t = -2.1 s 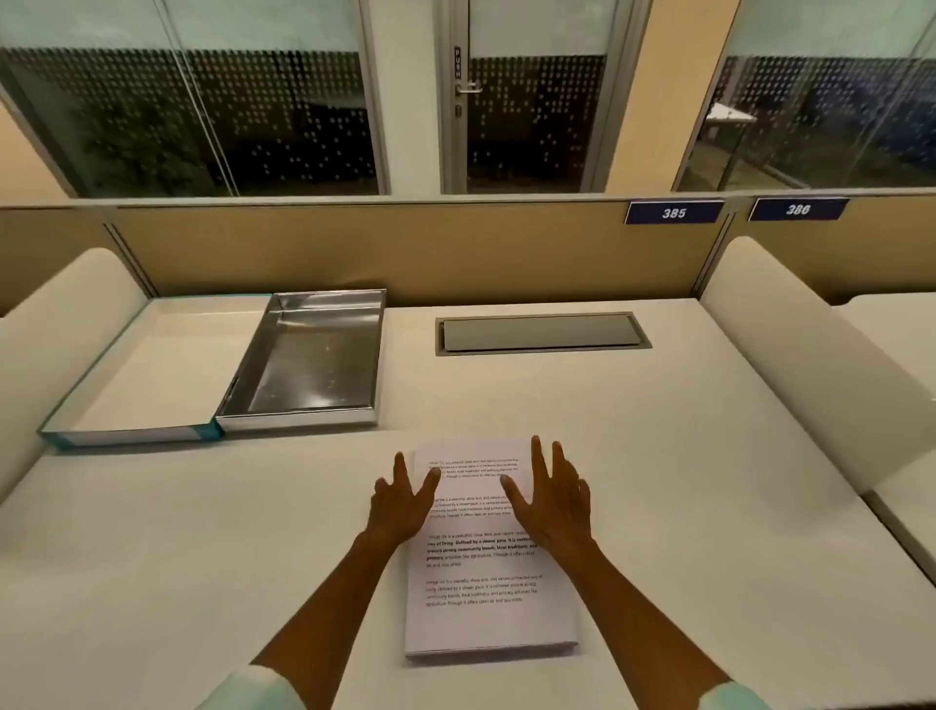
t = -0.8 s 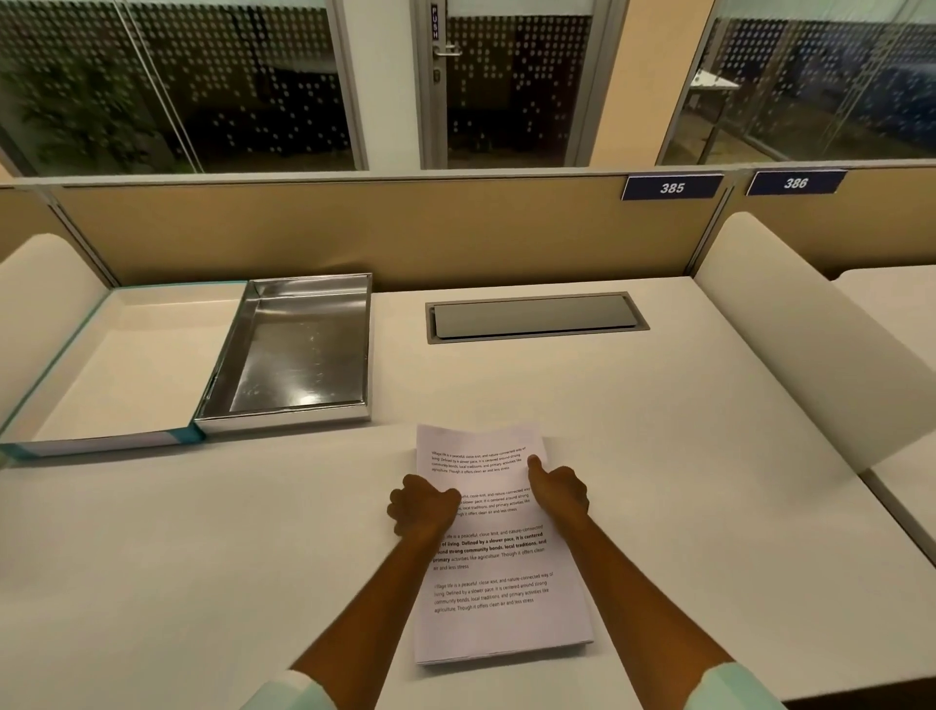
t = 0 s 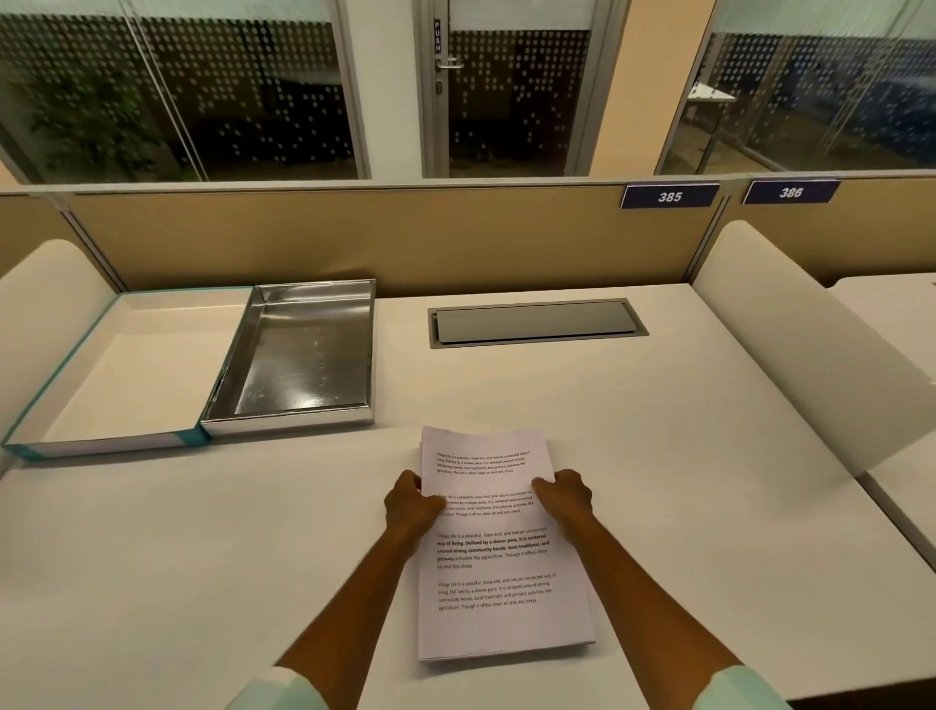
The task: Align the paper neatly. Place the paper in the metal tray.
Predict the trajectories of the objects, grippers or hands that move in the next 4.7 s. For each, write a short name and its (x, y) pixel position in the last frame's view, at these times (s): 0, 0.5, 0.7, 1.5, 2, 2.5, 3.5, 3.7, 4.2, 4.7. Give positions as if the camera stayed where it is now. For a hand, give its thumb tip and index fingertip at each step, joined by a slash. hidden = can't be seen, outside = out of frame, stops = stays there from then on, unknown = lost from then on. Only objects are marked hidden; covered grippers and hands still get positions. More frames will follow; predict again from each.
stack of printed paper: (497, 536) (492, 494) (490, 441) (490, 443) (493, 444) (492, 442) (486, 421) (476, 409) (380, 387) (296, 354)
left hand: (445, 501)/(428, 491) (438, 462)/(429, 452) (437, 413)/(425, 402) (430, 383)/(428, 375) (412, 355)/(431, 382) (407, 348)/(431, 381) (420, 449)/(417, 428) (410, 438)/(406, 415) (313, 405)/(316, 393) (240, 359)/(241, 360)
right hand: (538, 483)/(548, 485) (539, 442)/(548, 442) (546, 397)/(555, 391) (559, 390)/(565, 376) (572, 347)/(568, 359) (578, 336)/(563, 361) (547, 435)/(547, 416) (538, 423)/(537, 406) (443, 383)/(442, 377) (351, 354)/(351, 353)

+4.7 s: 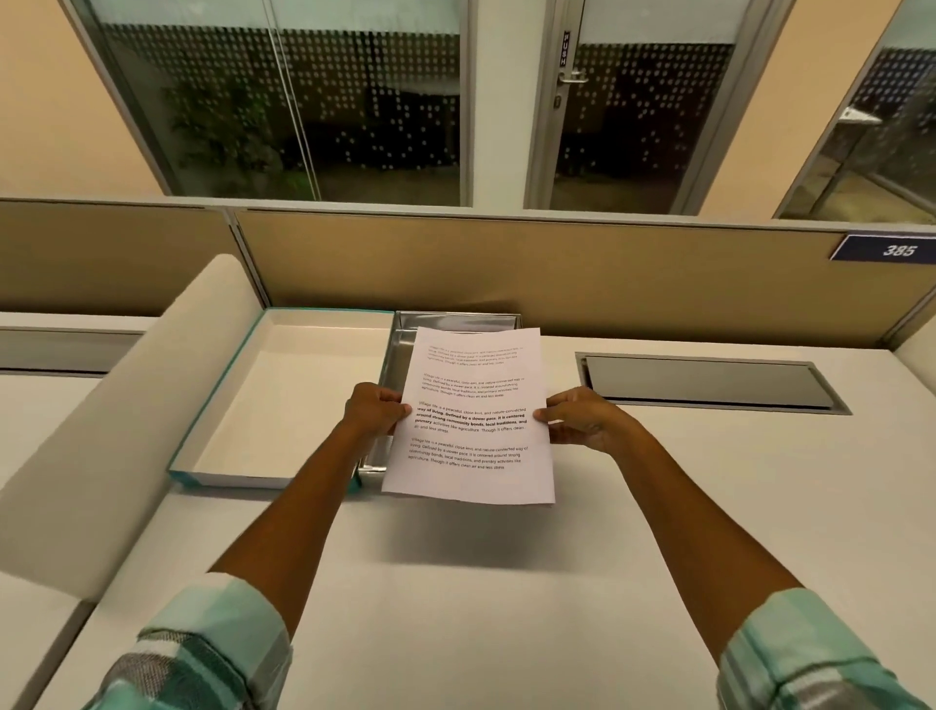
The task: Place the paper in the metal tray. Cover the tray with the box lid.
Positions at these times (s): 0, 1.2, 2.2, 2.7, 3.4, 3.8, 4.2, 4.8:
stack of printed paper: (471, 410) (451, 395) stops
teal and white box lid: (297, 395) (297, 395) (297, 395) (297, 395) (297, 395) (297, 395) (304, 396) (282, 362)
left hand: (411, 408)/(409, 408) (430, 404)/(410, 367) (409, 457)/(405, 403) (427, 438)/(415, 384) (248, 430)/(227, 426) (198, 466)/(188, 471) (196, 465)/(190, 475) (219, 415)/(202, 409)
right hand: (533, 417)/(531, 415) (476, 404)/(497, 369) (478, 442)/(508, 403) (467, 448)/(494, 389) (341, 417)/(367, 368) (259, 476)/(275, 428) (275, 471)/(275, 473) (264, 448)/(281, 409)

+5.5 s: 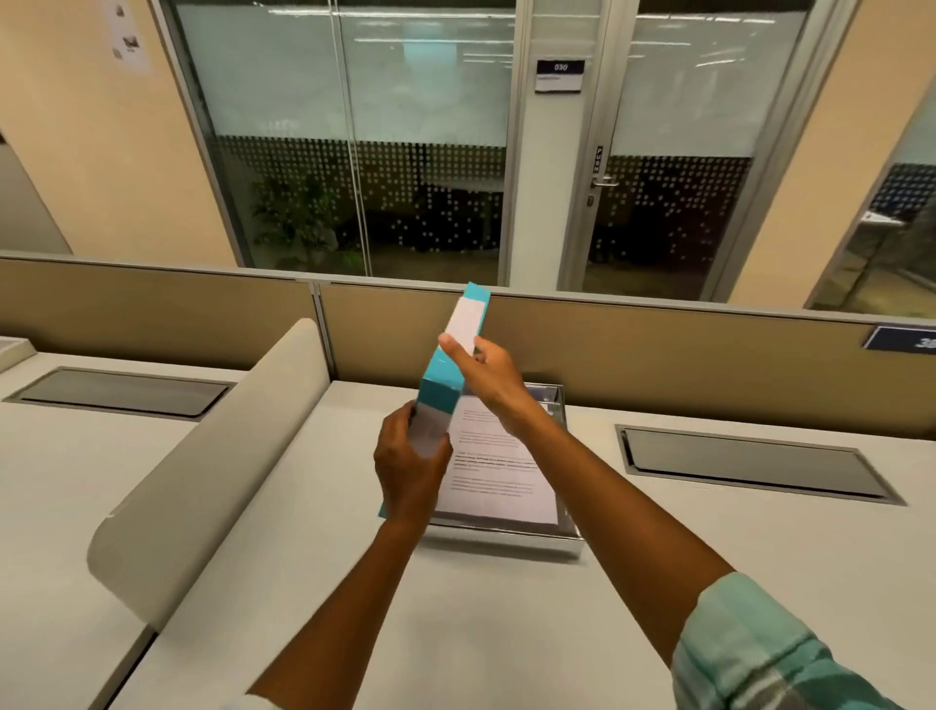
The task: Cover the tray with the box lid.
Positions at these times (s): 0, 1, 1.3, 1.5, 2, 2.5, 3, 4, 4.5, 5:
teal and white box lid: (439, 389) (502, 442) (497, 443) (499, 443) (501, 445) (500, 450) (500, 448) (500, 458) stops
left hand: (456, 429)/(419, 406) (424, 480)/(403, 468) (426, 479)/(420, 477) (430, 479)/(411, 480) (430, 480)/(425, 473) (447, 480)/(423, 450) (477, 477)/(459, 444) (472, 444)/(452, 412) (479, 425)/(462, 399) (481, 433)/(462, 405)
right hand: (443, 339)/(463, 341) (573, 481)/(592, 480) (573, 481)/(587, 480) (570, 477)/(581, 480) (578, 485)/(573, 502) (543, 487)/(568, 458) (512, 479)/(538, 449) (526, 434)/(552, 410) (519, 422)/(542, 400) (517, 429)/(541, 407)

